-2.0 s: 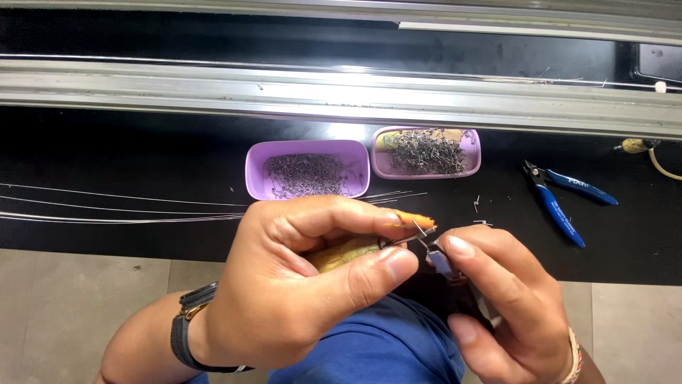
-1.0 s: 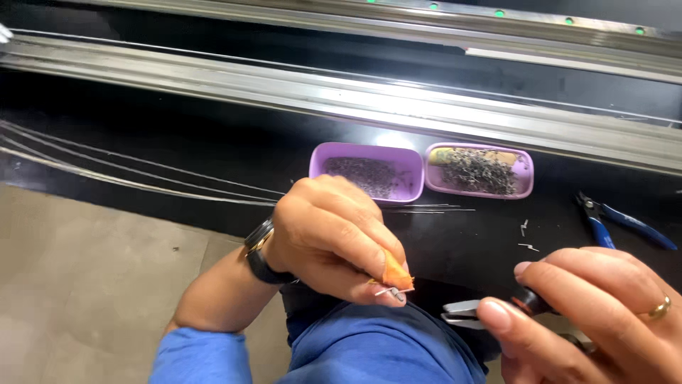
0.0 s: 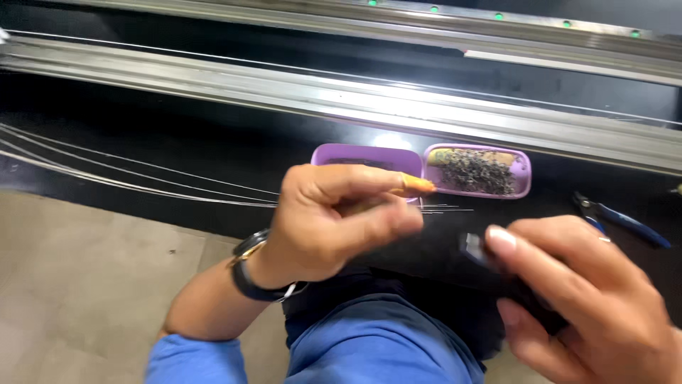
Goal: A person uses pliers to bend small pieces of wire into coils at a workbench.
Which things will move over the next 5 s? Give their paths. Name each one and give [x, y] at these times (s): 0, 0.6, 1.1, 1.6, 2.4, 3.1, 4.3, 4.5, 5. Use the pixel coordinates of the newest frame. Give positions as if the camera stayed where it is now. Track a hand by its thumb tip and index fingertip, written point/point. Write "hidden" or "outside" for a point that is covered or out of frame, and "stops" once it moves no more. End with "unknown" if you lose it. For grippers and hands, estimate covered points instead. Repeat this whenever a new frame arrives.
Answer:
grey pliers with dark handles: [499, 269] [476, 245] [588, 240] [540, 226] [605, 307] [550, 309] [510, 259] [529, 285] [518, 283]
wooden-handled coiling tool: [364, 205] [381, 202] [377, 169] [360, 178] [489, 268] [469, 266] [436, 232] [430, 238] [432, 240]
small coiled wire piece: [420, 203] [441, 197] [392, 157] [382, 161] hidden hidden hidden hidden hidden
small bent wire piece: [529, 226] [529, 226] [529, 226] [531, 229] [534, 237] [513, 242] [491, 220] [488, 236] [489, 240]
left hand: [412, 226]/[411, 190] [427, 213]/[438, 193] [378, 171]/[390, 150] [375, 174]/[377, 155] [527, 272]/[531, 249] [506, 270]/[519, 247] [485, 248]/[487, 216] [478, 255]/[484, 230] [480, 260]/[486, 234]
right hand: [505, 301]/[498, 238] [474, 273]/[472, 212] [587, 249]/[577, 228] [559, 236]/[533, 215] [548, 259]/[587, 271] [536, 296]/[525, 273] [490, 274]/[525, 232] [562, 317]/[509, 252] [521, 317]/[519, 248]

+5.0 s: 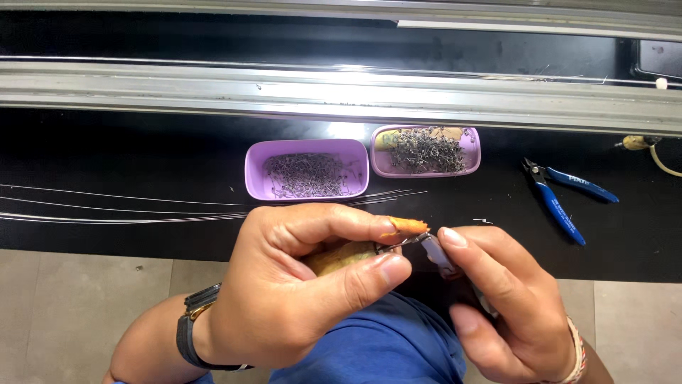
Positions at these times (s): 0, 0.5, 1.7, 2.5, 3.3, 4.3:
grey pliers with dark handles: [454, 275] [467, 269] [450, 284] [488, 308] [410, 337] [429, 254]
wooden-handled coiling tool: [346, 256] [402, 248] [343, 259] [305, 275] hidden [299, 238]
small bent wire piece: [418, 238] [408, 196] [416, 238] [353, 281] [314, 370] [374, 213]
left hand: [397, 271]/[402, 241] [400, 237]/[402, 216] [397, 277]/[402, 244] [369, 299]/[348, 269] [302, 383]/[310, 357] [356, 248]/[363, 216]
right hand: [460, 310]/[452, 239] [452, 298]/[475, 235] [453, 327]/[445, 249] [483, 334]/[483, 277] [395, 331]/[368, 351] [436, 285]/[417, 218]

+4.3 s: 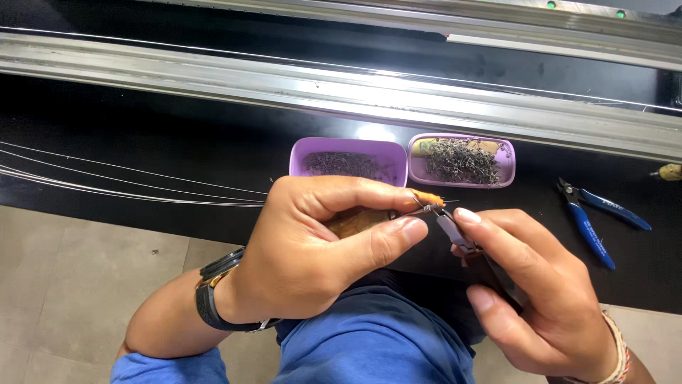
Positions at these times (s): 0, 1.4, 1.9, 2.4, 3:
grey pliers with dark handles: [472, 254] [570, 276] [547, 271] [549, 274] [607, 229]
wooden-handled coiling tool: [360, 222] [450, 238] [448, 236] [460, 239] [326, 198]
blue-handled wire cutters: [594, 212] [510, 245] [501, 234] [505, 239] [582, 218]
small bent wire piece: [428, 207] [483, 198] [485, 196] [496, 200] [346, 166]
left hand: [415, 235]/[422, 207] [487, 244]/[473, 198] [483, 238]/[473, 197] [494, 244]/[484, 204] [338, 185]/[346, 155]
right hand: [476, 285]/[463, 218] [531, 279]/[545, 243] [513, 268]/[531, 234] [514, 271]/[534, 238] [584, 223]/[612, 222]

